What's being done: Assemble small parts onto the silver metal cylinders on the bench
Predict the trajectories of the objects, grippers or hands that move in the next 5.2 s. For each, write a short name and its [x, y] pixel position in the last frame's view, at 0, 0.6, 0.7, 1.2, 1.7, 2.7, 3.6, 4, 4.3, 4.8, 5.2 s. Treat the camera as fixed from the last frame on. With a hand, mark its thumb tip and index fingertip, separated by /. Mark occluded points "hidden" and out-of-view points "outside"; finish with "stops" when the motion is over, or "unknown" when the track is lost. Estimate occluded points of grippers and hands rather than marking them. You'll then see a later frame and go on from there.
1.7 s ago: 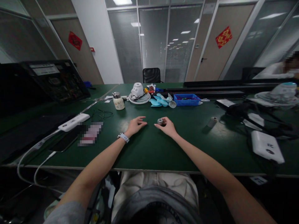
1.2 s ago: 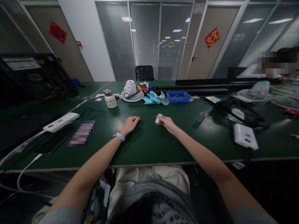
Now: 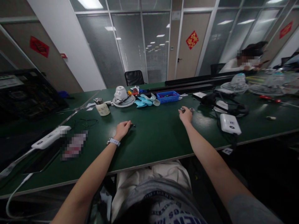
silver metal cylinder: [192, 111] [192, 111] [192, 111] hidden hidden [191, 111] [140, 123] [142, 123] [143, 122] [147, 120] [147, 121]
left hand: [131, 121]/[132, 125] [129, 120]/[130, 126] [129, 120]/[130, 127] [125, 122]/[127, 129] [125, 122]/[126, 129] [124, 122]/[126, 129] [138, 121]/[139, 120] [140, 119]/[140, 119] [131, 121]/[130, 121] [132, 125]/[132, 125] [126, 119]/[128, 122]
right hand: [180, 110]/[182, 107] [134, 126]/[136, 123] [132, 125]/[134, 124] [175, 104]/[175, 104] [185, 107]/[185, 107] [188, 111]/[193, 108] [138, 126]/[138, 121] [137, 127]/[139, 122] [140, 127]/[143, 121] [143, 126]/[147, 119] [144, 124]/[146, 120]

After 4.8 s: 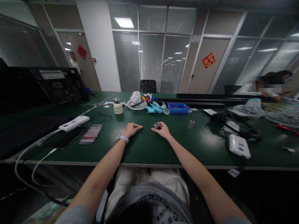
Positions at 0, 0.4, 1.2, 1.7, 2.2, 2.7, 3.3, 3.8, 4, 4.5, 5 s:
silver metal cylinder: [157, 126] [157, 126] [162, 127] [159, 126] [159, 127] [160, 125] [168, 125] [185, 123] [191, 123] stops
left hand: [142, 127]/[141, 128] [138, 121]/[138, 124] [136, 120]/[138, 124] [137, 120]/[138, 125] [137, 121]/[138, 125] [137, 121]/[137, 123] [137, 122]/[137, 123] [137, 122]/[137, 123] [137, 122]/[137, 123] [136, 122]/[136, 122] [137, 122]/[137, 121]
right hand: [152, 130]/[156, 125] [153, 128]/[156, 125] [162, 122]/[161, 122] [161, 121]/[158, 123] [156, 125]/[159, 123] [156, 127]/[160, 124] [167, 125]/[167, 122] [183, 123]/[185, 121] [187, 122]/[190, 121] [151, 128]/[151, 122] [156, 118]/[157, 118]

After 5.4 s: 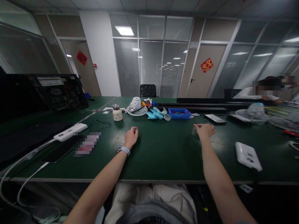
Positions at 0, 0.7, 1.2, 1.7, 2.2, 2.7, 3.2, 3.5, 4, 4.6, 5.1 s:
silver metal cylinder: [202, 137] [202, 137] [202, 137] [171, 134] [151, 132] [147, 135] [148, 136] [154, 136] [154, 135] [156, 136] [155, 132]
left hand: [138, 130]/[138, 129] [138, 130]/[138, 129] [138, 130]/[138, 130] [138, 131]/[138, 129] [142, 130]/[142, 128] [147, 131]/[148, 128] [143, 128]/[140, 124] [143, 134]/[141, 129] [140, 129]/[140, 128] stops
right hand: [196, 124]/[198, 126] [198, 124]/[199, 125] [202, 127]/[208, 123] unknown

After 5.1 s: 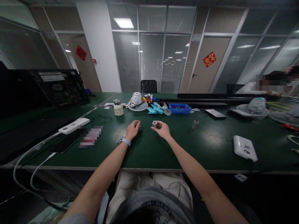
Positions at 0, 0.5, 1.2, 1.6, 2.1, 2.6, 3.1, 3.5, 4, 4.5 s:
silver metal cylinder: [155, 124] [169, 124] [186, 127] [197, 129] stops
silver metal cylinder: [195, 124] [195, 124] [195, 124] [195, 124] [195, 124] [195, 124] [195, 124] [194, 124] [148, 122] [148, 129]
left hand: [140, 123]/[140, 122] [140, 123]/[140, 122] [135, 122]/[136, 122] [131, 120]/[136, 130] [130, 120]/[136, 128] [132, 120]/[135, 128] [132, 120]/[136, 128] [132, 121]/[136, 128] [146, 123]/[145, 120] [146, 125]/[145, 120]
right hand: [152, 128]/[153, 122] [166, 127]/[169, 123] [185, 123]/[193, 116] [138, 132]/[141, 130] [181, 116]/[180, 115] [199, 124]/[199, 123] [194, 120]/[200, 117] [191, 122]/[194, 120] [146, 128]/[146, 118] [142, 133]/[144, 126]

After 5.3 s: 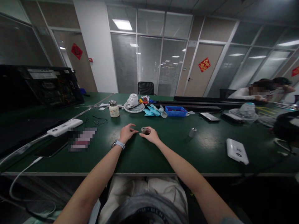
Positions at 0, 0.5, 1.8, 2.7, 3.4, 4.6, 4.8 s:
silver metal cylinder: [144, 131] [148, 128] [158, 123] hidden [187, 127] stops
left hand: [138, 131]/[136, 126] [132, 124]/[133, 129] [128, 124]/[131, 129] [129, 127]/[133, 129] stops
right hand: [140, 135]/[143, 129] [149, 124]/[148, 127] [154, 125]/[158, 121] [182, 124]/[188, 121] [141, 131]/[141, 131] [188, 124]/[188, 123] [185, 126]/[188, 122]

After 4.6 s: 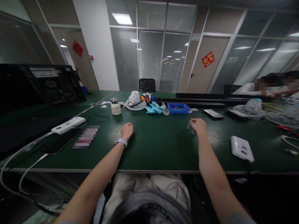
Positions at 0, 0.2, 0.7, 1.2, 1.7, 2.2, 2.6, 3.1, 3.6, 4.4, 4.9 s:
silver metal cylinder: [193, 131] [193, 131] [196, 129] [144, 130] [136, 132] [143, 129] [154, 126] [153, 126] [154, 126] [153, 126] [198, 127]
left hand: [131, 126]/[134, 128] [131, 126]/[134, 128] [131, 126]/[134, 128] [141, 124]/[142, 123] [127, 123]/[128, 121] [114, 130]/[115, 131] [121, 128]/[124, 128] [134, 125]/[135, 123] [138, 130]/[137, 127] [135, 128]/[135, 121] [129, 124]/[130, 122]
right hand: [191, 121]/[191, 121] [188, 123]/[191, 120] [195, 133]/[196, 131] [146, 127]/[146, 127] [136, 136]/[138, 126] [140, 132]/[142, 128] [151, 128]/[153, 125] [150, 130]/[152, 126] [150, 130]/[152, 126] [150, 129]/[151, 126] [192, 128]/[195, 128]

